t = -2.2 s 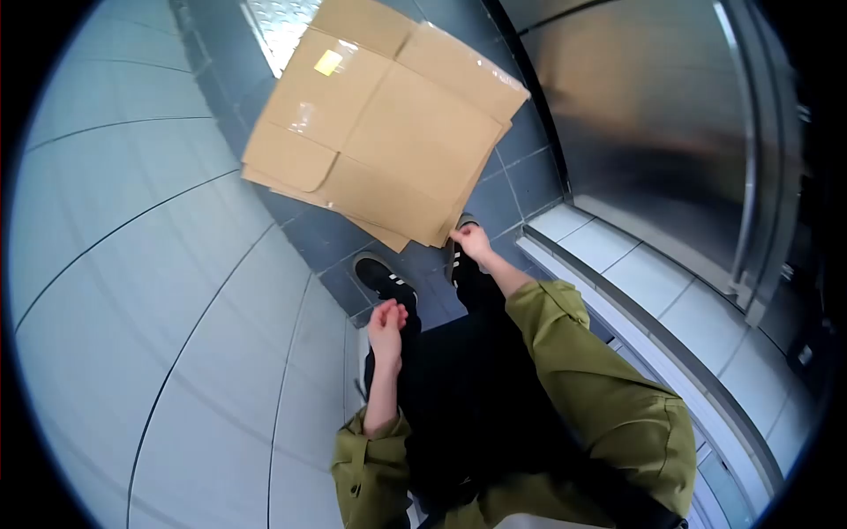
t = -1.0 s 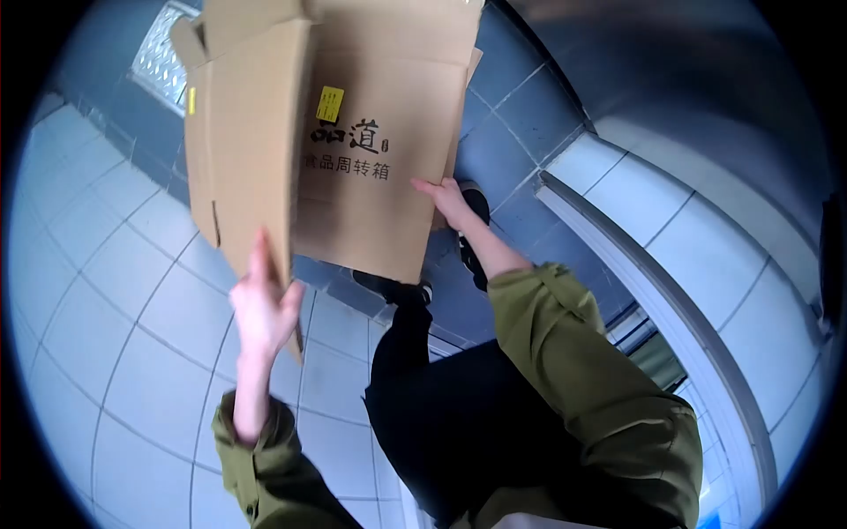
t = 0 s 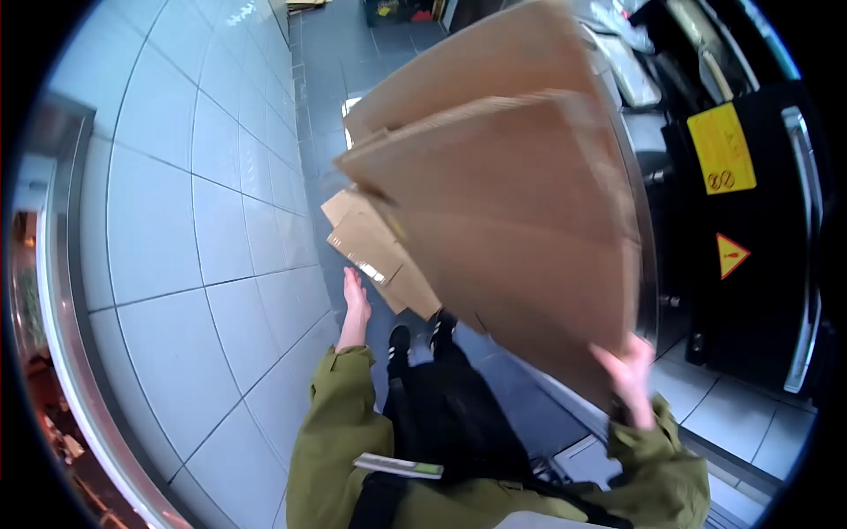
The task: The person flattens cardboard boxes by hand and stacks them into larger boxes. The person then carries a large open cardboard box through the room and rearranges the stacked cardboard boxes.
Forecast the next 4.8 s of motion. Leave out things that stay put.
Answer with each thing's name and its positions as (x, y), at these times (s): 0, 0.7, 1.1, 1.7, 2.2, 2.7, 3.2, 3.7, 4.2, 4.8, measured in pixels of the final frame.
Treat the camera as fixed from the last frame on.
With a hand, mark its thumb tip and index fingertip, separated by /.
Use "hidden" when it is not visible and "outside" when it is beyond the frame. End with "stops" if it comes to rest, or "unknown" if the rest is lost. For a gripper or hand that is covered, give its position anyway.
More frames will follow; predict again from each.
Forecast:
flattened plain carton with yellow sticker: (510, 231) (505, 309) (459, 369) (475, 417) (568, 503) (644, 507) (657, 428) (645, 409) (654, 398) (668, 405)
flattened carton with black Chinese lettering: (457, 73) hidden hidden hidden hidden hidden (687, 400) stops
left hand: (344, 268)/(352, 269) (386, 366)/(385, 359) (394, 401)/(380, 398) (449, 433)/(451, 430) (534, 508)/(531, 511) (620, 488)/(616, 491) (646, 427)/(642, 428) (655, 399)/(649, 402) (661, 384)/(659, 384) (679, 392)/(671, 389)
right hand: (598, 351)/(600, 330) (635, 281)/(661, 273) (556, 353)/(565, 351) (524, 452)/(516, 424) (624, 510)/(627, 505) (689, 527)/(683, 519) (672, 461)/(674, 459) (661, 433)/(665, 428) (680, 407)/(681, 409) (687, 413)/(687, 412)

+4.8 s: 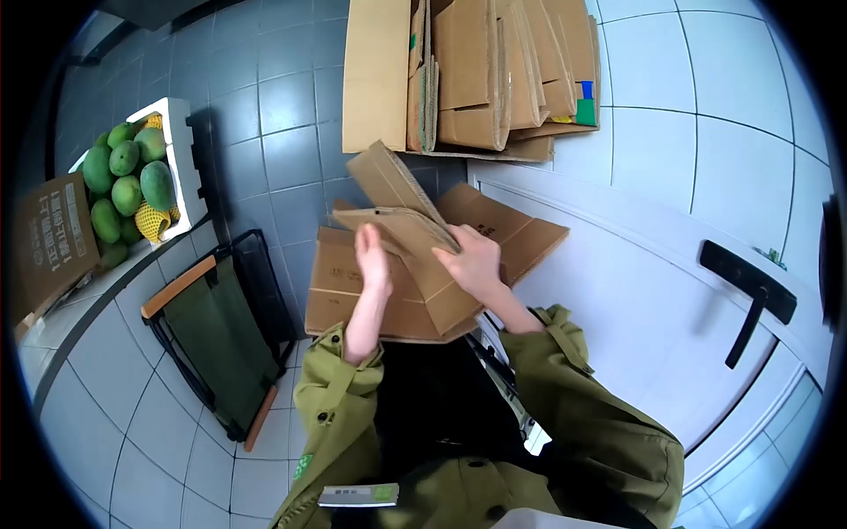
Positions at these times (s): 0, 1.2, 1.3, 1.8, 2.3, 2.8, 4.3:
flattened plain carton with yellow sticker: (410, 238) (661, 152) (667, 146) (672, 97) (584, 72) (510, 96) (471, 73)
flattened carton with black Chinese lettering: (384, 291) (384, 291) (384, 291) (384, 291) (384, 291) (391, 244) (382, 340)
left hand: (367, 225)/(366, 222) (557, 119)/(532, 90) (555, 120)/(526, 90) (554, 97)/(518, 74) (470, 103)/(452, 96) (459, 302)/(450, 262) (346, 432)/(323, 394)
right hand: (440, 251)/(450, 227) (762, 205)/(770, 190) (765, 179)/(771, 164) (745, 29)/(750, 32) (564, 9)/(588, 7) (505, 64)/(532, 62) (362, 438)/(366, 428)

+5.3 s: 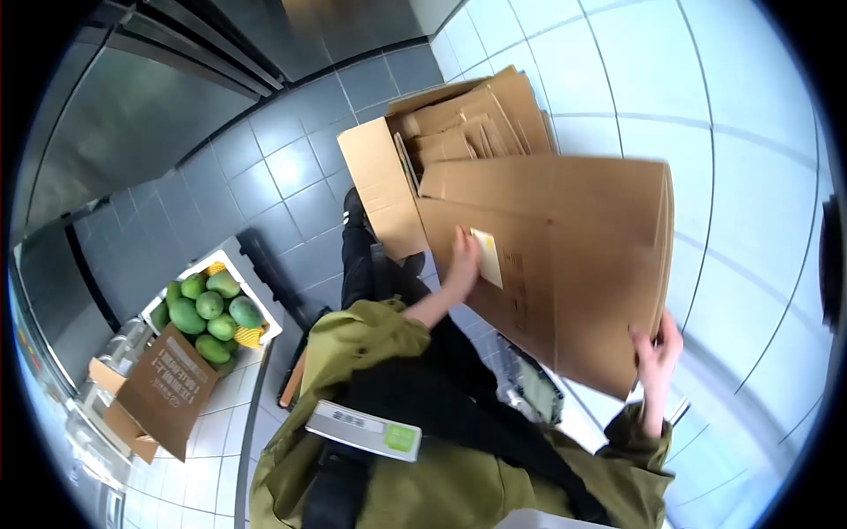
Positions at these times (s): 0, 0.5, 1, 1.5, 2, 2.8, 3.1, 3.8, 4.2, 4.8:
flattened carton with black Chinese lettering: (556, 258) (507, 173) (446, 133) (427, 159) (413, 171) (357, 255) (364, 289) (369, 290) (362, 291) (359, 276)
large open box of flattened cardboard: (450, 145) (450, 145) (450, 145) (450, 185) (446, 173) (375, 220) (403, 218) (410, 214) (405, 220) (417, 216)
left hand: (468, 239)/(453, 231) (456, 190)/(463, 194) (427, 154)/(446, 156) (368, 209)/(357, 207) (409, 244)/(405, 242) (375, 313)/(370, 319) (405, 347)/(407, 348) (415, 354)/(417, 354) (396, 356)/(396, 357) (384, 356)/(384, 356)
right hand: (638, 327)/(650, 304) (561, 226)/(573, 195) (466, 165)/(481, 137) (440, 197)/(456, 180) (499, 274)/(502, 270) (459, 256)/(460, 254) (475, 269)/(479, 266) (485, 267)/(487, 261) (480, 284)/(478, 276) (480, 288)/(479, 278)

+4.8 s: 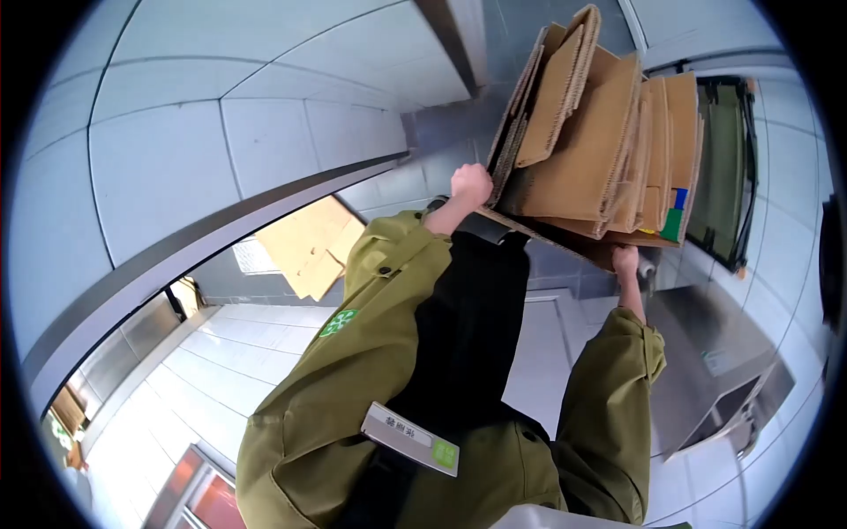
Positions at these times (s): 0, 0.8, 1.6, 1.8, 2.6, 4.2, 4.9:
flattened carton with black Chinese lettering: (557, 90) (582, 94) hidden hidden hidden outside outside
flattened carton with handle slots: (311, 245) (311, 245) (311, 245) (311, 245) (380, 158) hidden hidden
large open box of flattened cardboard: (596, 152) (628, 142) outside stops
left hand: (485, 175)/(480, 178) (500, 131)/(489, 131) (487, 83)/(489, 88) (355, 136)/(354, 143) (301, 172)/(305, 170) (629, 108)/(625, 73) unknown
right hand: (613, 246)/(618, 239) (606, 259)/(610, 261) (544, 223)/(552, 225) (428, 261)/(434, 264) (383, 201)/(389, 200) outside unknown

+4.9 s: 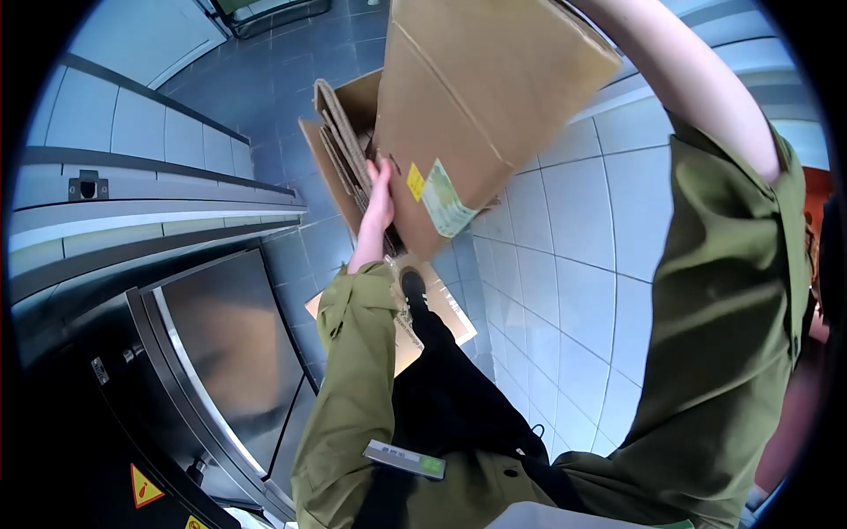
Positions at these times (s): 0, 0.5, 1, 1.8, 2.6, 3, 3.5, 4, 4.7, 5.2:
flattened carton with handle slots: (426, 176) (361, 149) hidden hidden (366, 143) (366, 143) (366, 143) (366, 143) (322, 163) (338, 156)
flattened mango puree carton: (417, 317) (417, 317) (417, 317) (427, 365) (406, 483) outside (559, 256) (592, 224) (500, 115) (399, 59)

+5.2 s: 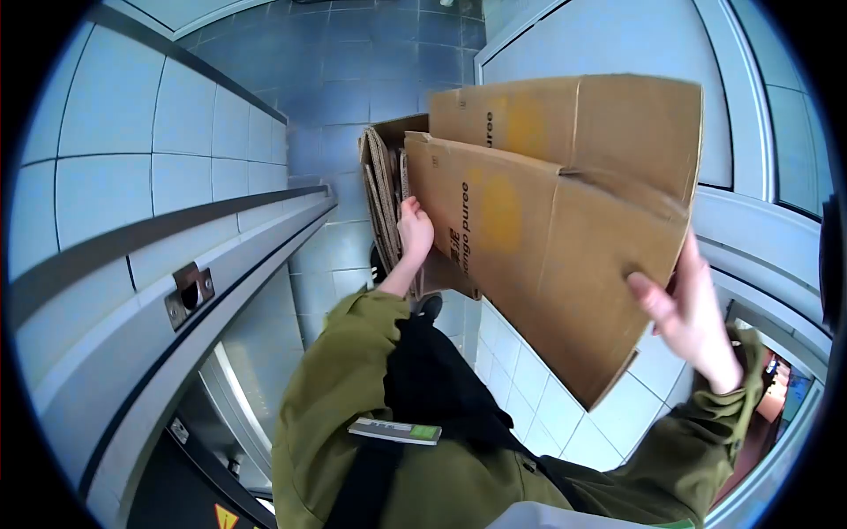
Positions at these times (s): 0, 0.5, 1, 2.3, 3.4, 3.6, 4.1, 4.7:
flattened carton with handle slots: (401, 185) (404, 209) (404, 209) hidden hidden hidden hidden hidden
flattened mango puree carton: (556, 218) (453, 191) (459, 207) (416, 217) (378, 413) (386, 442) (403, 477) (409, 501)
large open box of flattened cardboard: (408, 198) (408, 198) (450, 208) (463, 207) (420, 380) (425, 408) (432, 452) (435, 475)
left hand: (429, 209)/(426, 205) (431, 231)/(435, 229) (424, 275)/(395, 259) (398, 417)/(398, 412) outside/(404, 526) outside/(418, 527) outside outside
right hand: (632, 275)/(651, 218) (454, 158)/(473, 145) (456, 171)/(466, 165) (443, 288)/(445, 286) (415, 434)/(418, 429) (425, 451)/(427, 447) (443, 482)/(444, 480) (445, 489)/(447, 488)

